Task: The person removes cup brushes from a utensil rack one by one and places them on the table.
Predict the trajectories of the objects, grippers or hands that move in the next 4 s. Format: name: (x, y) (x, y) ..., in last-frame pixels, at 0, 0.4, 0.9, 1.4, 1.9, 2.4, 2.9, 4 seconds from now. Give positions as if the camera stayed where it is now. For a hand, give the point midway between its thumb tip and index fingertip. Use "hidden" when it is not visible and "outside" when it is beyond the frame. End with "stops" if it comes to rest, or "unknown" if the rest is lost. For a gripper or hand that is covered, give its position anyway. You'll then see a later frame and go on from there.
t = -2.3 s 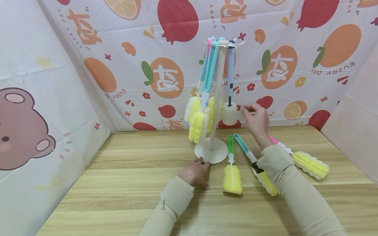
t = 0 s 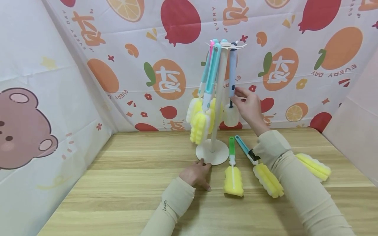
light blue-handled cup brush with white sponge: (233, 88) (232, 89) (233, 90) (234, 89) (236, 89) (236, 89) (238, 88) (242, 95)
right hand: (223, 91) (222, 89) (221, 93) (222, 94) (224, 94) (224, 93) (225, 91) (230, 98)

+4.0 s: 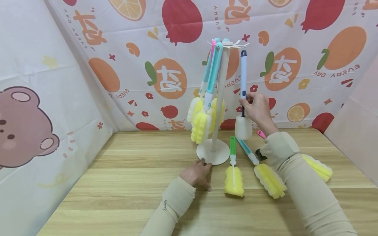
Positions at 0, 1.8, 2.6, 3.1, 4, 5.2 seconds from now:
light blue-handled cup brush with white sponge: (243, 94) (247, 109) (248, 114) (250, 118) (252, 124) (255, 129)
right hand: (231, 98) (237, 112) (239, 117) (240, 121) (242, 127) (246, 133)

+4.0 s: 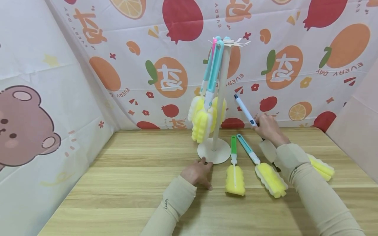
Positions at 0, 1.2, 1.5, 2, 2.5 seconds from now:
light blue-handled cup brush with white sponge: (253, 123) (256, 128) (257, 131) (259, 133) (260, 136)
right hand: (243, 126) (247, 132) (248, 134) (251, 135) (254, 139)

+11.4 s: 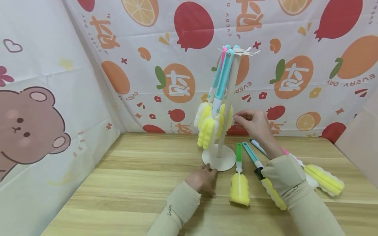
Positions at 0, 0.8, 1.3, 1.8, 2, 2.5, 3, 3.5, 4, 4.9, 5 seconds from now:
right hand: (225, 117) (221, 110) (218, 110) (212, 107) (211, 106) (208, 104) (204, 102) (204, 102) (206, 104) stops

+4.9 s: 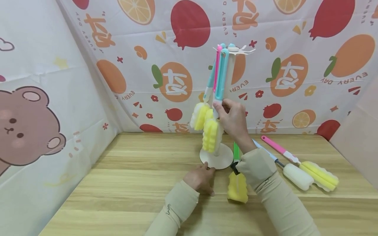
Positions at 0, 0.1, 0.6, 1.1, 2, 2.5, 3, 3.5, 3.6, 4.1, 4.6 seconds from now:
teal-handled cup brush with yellow sponge: (218, 101) (218, 101) (217, 100) (217, 99) (216, 100) (219, 103) (223, 106) (226, 107) (227, 107) (230, 108) (233, 110)
right hand: (204, 104) (205, 103) (204, 103) (204, 102) (204, 102) (206, 105) (209, 108) (214, 108) (215, 108) (217, 110) (222, 113)

